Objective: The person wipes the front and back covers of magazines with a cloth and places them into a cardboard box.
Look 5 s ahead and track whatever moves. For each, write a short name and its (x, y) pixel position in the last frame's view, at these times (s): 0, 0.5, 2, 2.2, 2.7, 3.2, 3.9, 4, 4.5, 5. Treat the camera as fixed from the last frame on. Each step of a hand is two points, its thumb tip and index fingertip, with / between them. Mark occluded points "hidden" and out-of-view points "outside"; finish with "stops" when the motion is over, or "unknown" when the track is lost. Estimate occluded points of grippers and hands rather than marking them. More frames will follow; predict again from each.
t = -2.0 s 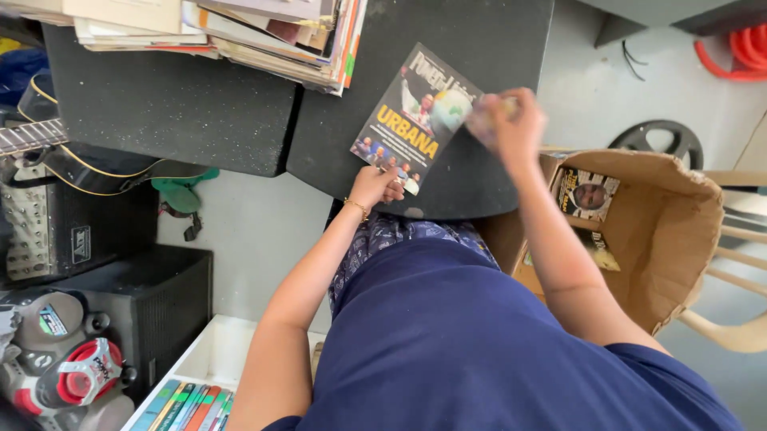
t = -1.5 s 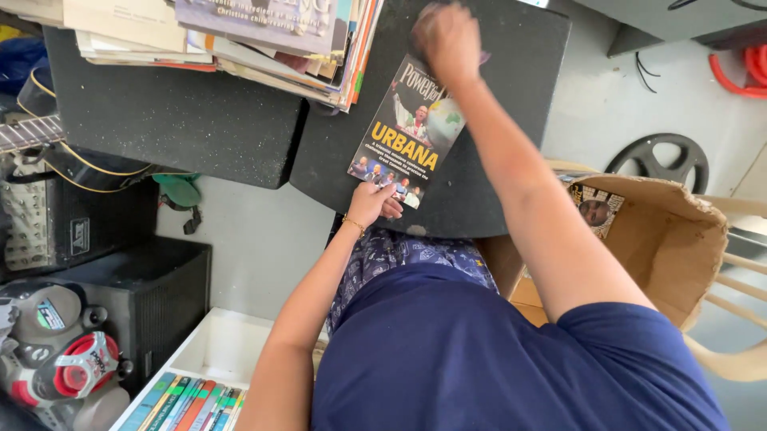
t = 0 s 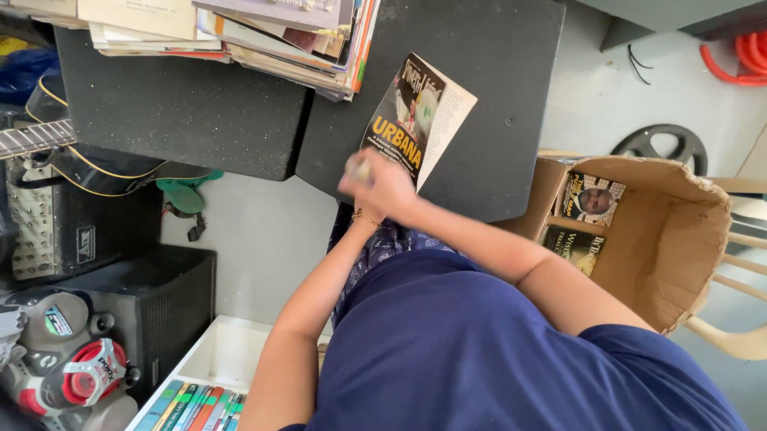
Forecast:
black Urbana magazine: (417, 122) (408, 134) (469, 135) (459, 135) (452, 149) (458, 147) (457, 127) (442, 138) (407, 139) (414, 146)
purple and yellow plaid cloth: (357, 172) (473, 46) (494, 131) (472, 131) (499, 58) (552, 96) (602, 101) (524, 107) (377, 169) (393, 169)
left hand: (351, 163)/(369, 164) (386, 190)/(390, 200) (438, 124)/(455, 91) (445, 169)/(437, 121) (440, 187)/(415, 138) (455, 215)/(455, 170) (420, 165)/(436, 119) (388, 168)/(398, 122) (375, 187)/(352, 129) (391, 194)/(367, 139)
right hand: (357, 173)/(368, 154) (468, 54)/(466, 30) (488, 126)/(501, 114) (468, 132)/(475, 119) (501, 68)/(517, 45) (555, 95)/(566, 81) (621, 78)/(618, 73) (531, 102)/(525, 101) (363, 189)/(367, 160) (386, 170)/(379, 160)

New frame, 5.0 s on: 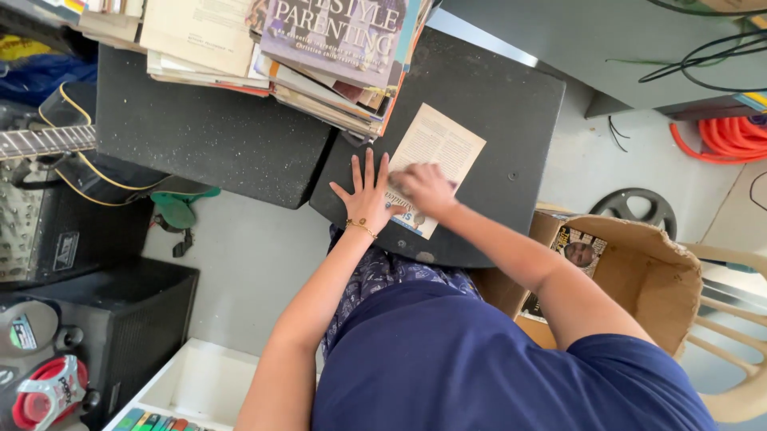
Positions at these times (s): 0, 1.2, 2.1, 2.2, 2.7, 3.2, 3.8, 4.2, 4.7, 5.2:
black Urbana magazine: (431, 165) (410, 188) (419, 113) (429, 128) (418, 160) (402, 155) (393, 158) (381, 185) (541, 154) (572, 172)
purple and yellow plaid cloth: (407, 184) (474, 96) (462, 136) (394, 164) (445, 57) (465, 71) (480, 129) (440, 199) (556, 196) (556, 209)
left hand: (406, 210)/(385, 155) (423, 184)/(434, 169) (408, 155)/(390, 152) (404, 174)/(389, 172) (392, 196)/(387, 195) (381, 192)/(374, 196) (374, 205)/(371, 206) (388, 210)/(392, 218) (504, 176)/(508, 155) (526, 168)/(527, 157)
right hand: (400, 185)/(394, 175) (472, 88)/(481, 81) (445, 127)/(449, 122) (392, 169)/(386, 155) (453, 63)/(450, 42) (466, 79)/(469, 62) (479, 129)/(489, 98) (423, 181)/(413, 178) (555, 174)/(567, 169) (572, 194)/(574, 199)

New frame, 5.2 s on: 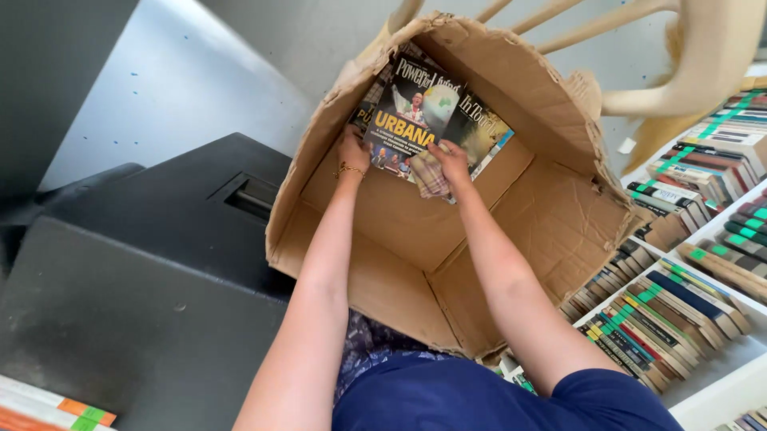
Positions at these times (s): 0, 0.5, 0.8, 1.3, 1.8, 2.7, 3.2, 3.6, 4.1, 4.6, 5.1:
black Urbana magazine: (411, 120) (408, 95) (407, 90) (399, 98) (398, 101) (314, 418) stops
Lifestyle Parenting magazine: outside outside outside outside outside outside outside outside (139, 407) outside outside
purple and yellow plaid cloth: (429, 171) (421, 144) (420, 137) (412, 141) (416, 145) (368, 242) outside outside outside outside (18, 284)
left hand: (370, 145)/(360, 133) (373, 134)/(365, 124) (372, 135)/(361, 122) (368, 137)/(354, 122) (376, 145)/(361, 133) (356, 255)/(357, 235) outside outside (193, 407)/(194, 407) outside outside
right hand: (429, 145)/(438, 141) (414, 119)/(420, 121) (419, 110)/(428, 111) (414, 119)/(422, 119) (415, 123)/(420, 123) (349, 202)/(363, 220) outside outside outside outside (41, 270)/outside

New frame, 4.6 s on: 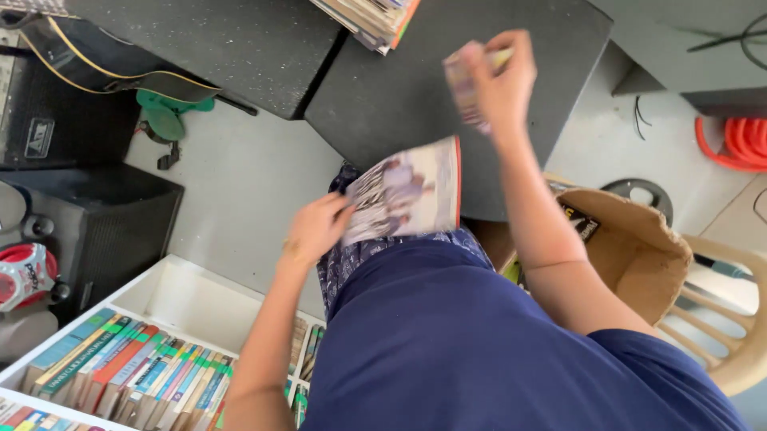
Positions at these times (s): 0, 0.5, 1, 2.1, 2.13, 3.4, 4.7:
Lifestyle Parenting magazine: (401, 192) (284, 173) (373, 167) (423, 107) (424, 106) (478, 99) (469, 110)
purple and yellow plaid cloth: (470, 84) (475, 8) outside outside outside (558, 100) (512, 102)
left hand: (350, 210)/(349, 207) (282, 249)/(294, 225) (358, 225)/(369, 208) (378, 141)/(356, 126) (379, 141)/(356, 126) (476, 91)/(523, 35) (423, 118)/(416, 120)
right hand: (471, 53)/(492, 50) (481, 16)/outside outside outside outside (584, 90)/(574, 88) (506, 117)/(508, 90)

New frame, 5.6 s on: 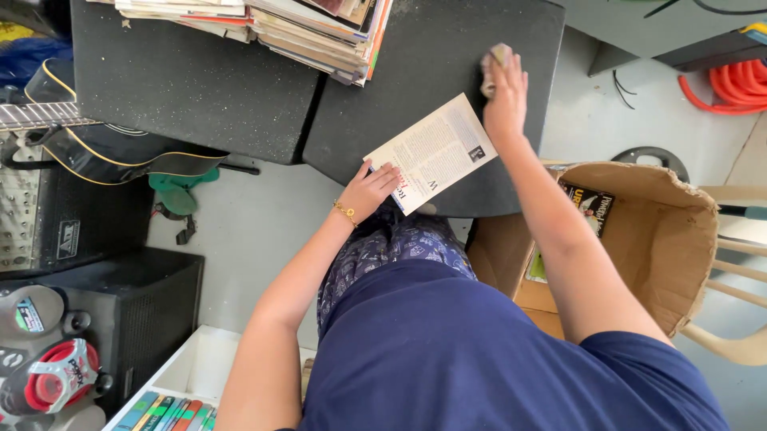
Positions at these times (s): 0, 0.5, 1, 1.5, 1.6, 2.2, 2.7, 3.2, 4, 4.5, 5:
Lifestyle Parenting magazine: (431, 153) (423, 138) (428, 143) (389, 91) (401, 112) (411, 151) (403, 154) (394, 152) (499, 71) (650, 99) (608, 135)
purple and yellow plaid cloth: (495, 68) (489, 57) (507, 89) (474, 147) (468, 140) (396, 164) (396, 160) (416, 155) (479, 184) (619, 171) (580, 180)
left hand: (392, 188)/(399, 177) (391, 185)/(396, 171) (434, 192)/(418, 187) (422, 139)/(415, 110) (425, 148)/(429, 116) (410, 204)/(377, 153) (408, 203)/(367, 154) (397, 202)/(383, 160) (494, 129)/(537, 113) (601, 116)/(609, 111) (544, 145)/(541, 132)
right hand: (506, 87)/(492, 52) (494, 79)/(487, 46) (500, 107)/(500, 77) (470, 143)/(471, 128) (466, 139)/(467, 122) (398, 171)/(380, 151) (411, 170)/(389, 153) (421, 165)/(405, 148) (472, 155)/(463, 140) (617, 151)/(623, 152) (586, 166)/(590, 172)

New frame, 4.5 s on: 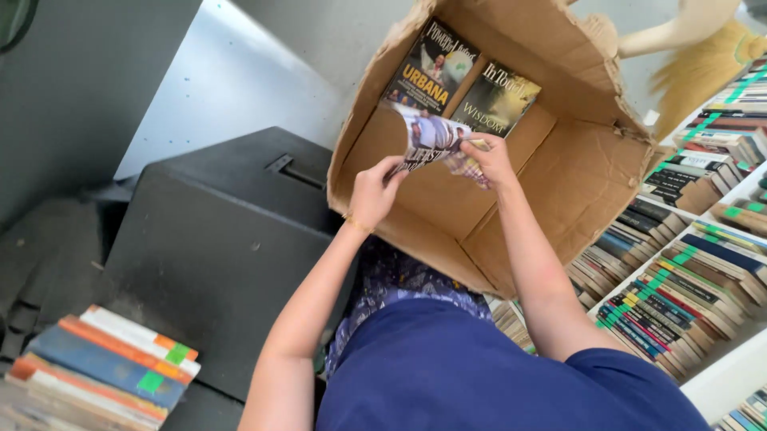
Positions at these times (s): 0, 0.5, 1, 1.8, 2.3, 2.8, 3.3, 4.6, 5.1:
Lifestyle Parenting magazine: (429, 134) (439, 75) (436, 80) (431, 76) (426, 80) (422, 209) stops
blue Terrorist Attack magazine: outside outside outside outside outside outside outside (270, 249) (273, 272)
purple and yellow plaid cloth: (470, 160) (457, 120) (462, 118) (452, 112) (454, 132) (396, 102) (118, 286) (237, 313) (231, 273)
left hand: (405, 174)/(407, 163) (400, 116)/(388, 103) (399, 121)/(391, 95) (409, 138)/(412, 109) (423, 132)/(413, 116) (396, 104)/(383, 87) (185, 313)/(166, 296) (291, 290)/(302, 294) (291, 298)/(301, 300)
right hand: (453, 146)/(459, 136) (450, 102)/(458, 102) (450, 102)/(459, 104) (443, 95)/(450, 93) (460, 102)/(465, 126) (389, 85)/(386, 73) (79, 281)/outside (247, 325)/(232, 316) (217, 282)/(227, 273)

